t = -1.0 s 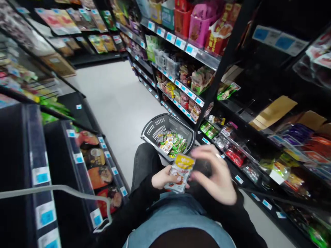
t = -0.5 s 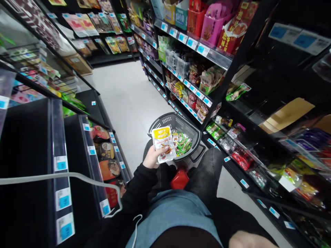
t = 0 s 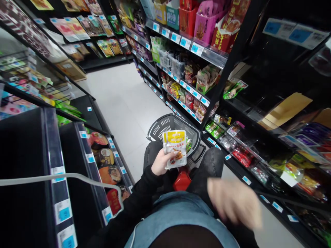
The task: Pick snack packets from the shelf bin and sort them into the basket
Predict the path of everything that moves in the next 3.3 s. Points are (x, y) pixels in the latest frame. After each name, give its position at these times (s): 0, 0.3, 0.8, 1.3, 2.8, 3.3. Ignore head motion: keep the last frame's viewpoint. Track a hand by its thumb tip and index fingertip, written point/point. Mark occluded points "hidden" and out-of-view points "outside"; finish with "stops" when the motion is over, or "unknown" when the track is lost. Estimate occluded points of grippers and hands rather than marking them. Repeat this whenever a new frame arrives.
yellow and white snack packet: (175, 149) (184, 144) (206, 145) (211, 146) (193, 154) (201, 147)
yellow and white snack packet: hidden (174, 144) (171, 148) (182, 153) (188, 150) (184, 144)
left hand: (179, 152)/(179, 146) (183, 151)/(185, 146) (174, 147)/(177, 143) (181, 150)/(181, 146) (187, 153)/(185, 155) (184, 152)/(182, 149)

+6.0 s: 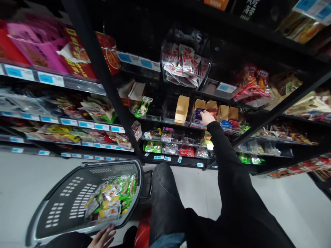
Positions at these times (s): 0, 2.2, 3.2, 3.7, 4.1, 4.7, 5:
bunch of purple and white snack packets: (199, 116) (137, 234) (121, 226) (120, 228) (122, 224) (122, 222) (119, 225)
right hand: (201, 121)/(200, 116) (137, 233)/(131, 223) (118, 221)/(121, 212) (119, 219)/(122, 211) (121, 216)/(124, 208) (127, 207)/(128, 200) (135, 195)/(136, 191)

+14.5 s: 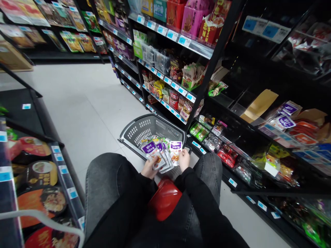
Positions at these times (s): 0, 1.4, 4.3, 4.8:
left hand: (160, 155)/(160, 153) (161, 157)/(163, 155) (166, 164)/(168, 160) (166, 164)/(164, 154)
right hand: (180, 151)/(179, 153) (166, 157)/(167, 151) unknown

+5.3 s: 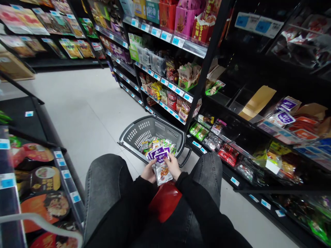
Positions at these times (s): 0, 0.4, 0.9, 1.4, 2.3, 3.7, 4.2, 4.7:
right hand: (164, 156)/(162, 154) (167, 155)/(165, 156) (174, 150)/(171, 152) (175, 149)/(172, 154) (168, 153)/(168, 159) (170, 154)/(169, 153) (167, 155)/(164, 159) unknown

